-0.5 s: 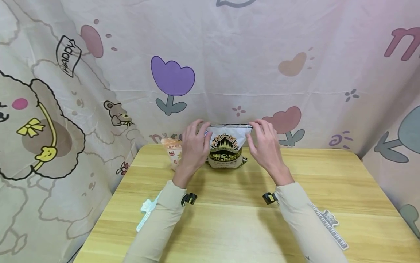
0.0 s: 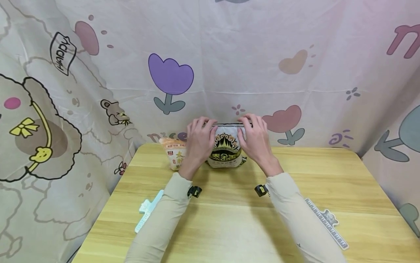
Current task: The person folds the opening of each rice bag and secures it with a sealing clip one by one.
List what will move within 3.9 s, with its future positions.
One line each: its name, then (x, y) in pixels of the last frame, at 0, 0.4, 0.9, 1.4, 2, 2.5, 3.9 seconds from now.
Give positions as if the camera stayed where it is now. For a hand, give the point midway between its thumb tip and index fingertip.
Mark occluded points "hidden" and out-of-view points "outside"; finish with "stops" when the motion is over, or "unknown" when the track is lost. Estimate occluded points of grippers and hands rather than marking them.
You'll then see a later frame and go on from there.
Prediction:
white rice bag with black and gold print: (226, 146) (226, 147) (226, 149) (227, 154) (236, 163) (242, 168) (233, 169)
left hand: (213, 124) (217, 125) (218, 130) (219, 136) (228, 146) (236, 151) (214, 155)
right hand: (235, 124) (230, 126) (231, 131) (233, 138) (243, 147) (251, 153) (233, 153)

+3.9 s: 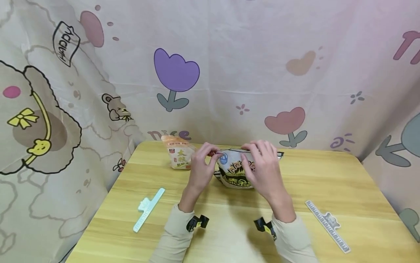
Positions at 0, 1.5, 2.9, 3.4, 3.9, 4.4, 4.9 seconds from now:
right hand: (239, 152) (231, 153) stops

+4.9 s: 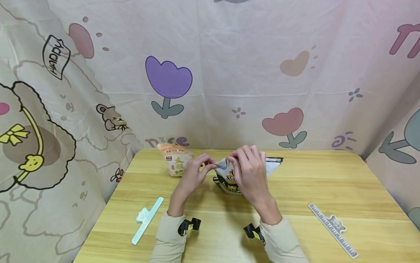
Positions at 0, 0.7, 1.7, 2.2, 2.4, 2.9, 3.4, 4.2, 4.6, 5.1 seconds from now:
left hand: (212, 167) (212, 167) (223, 160) (217, 163) (215, 165) (211, 166) (210, 167) (204, 173) (200, 174) (194, 177)

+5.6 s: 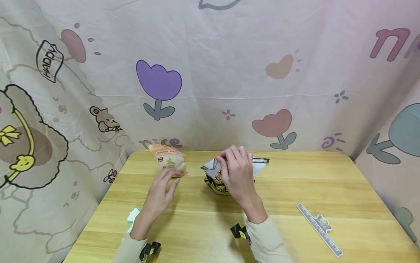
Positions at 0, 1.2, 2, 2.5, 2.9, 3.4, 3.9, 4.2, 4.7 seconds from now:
left hand: (175, 179) (150, 185) (137, 191) (132, 198) (131, 208) (130, 212) (131, 210) stops

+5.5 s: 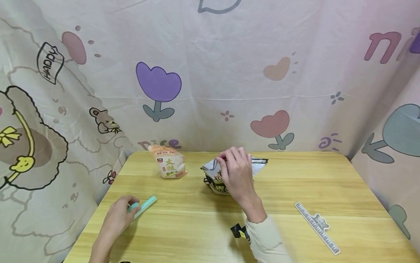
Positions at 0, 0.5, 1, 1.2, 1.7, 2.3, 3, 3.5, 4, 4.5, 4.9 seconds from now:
mint green sealing clip: (140, 209) (142, 203) (146, 198) (148, 196) (152, 193) (157, 189) (160, 187) (162, 184) (167, 180) (170, 174) (175, 170)
left hand: (132, 208) (136, 202) (139, 197) (140, 195) (144, 192) (148, 189) (150, 186) (153, 183) (158, 178) (160, 171) (164, 167)

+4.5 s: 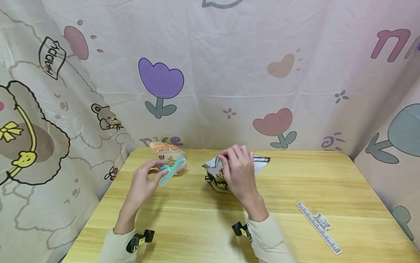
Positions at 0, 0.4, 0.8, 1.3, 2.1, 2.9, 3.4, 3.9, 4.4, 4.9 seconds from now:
mint green sealing clip: (172, 172) (176, 167) (181, 164) (188, 161) (198, 159) (201, 159) (204, 158) (208, 159) (210, 159) (212, 159)
left hand: (161, 168) (166, 165) (171, 161) (178, 158) (188, 155) (191, 156) (193, 155) (197, 156) (199, 157) (202, 157)
right hand: (216, 157) (216, 157) (216, 157) (215, 157) (215, 157) (215, 157) (215, 157) (219, 157) (237, 159) (236, 157)

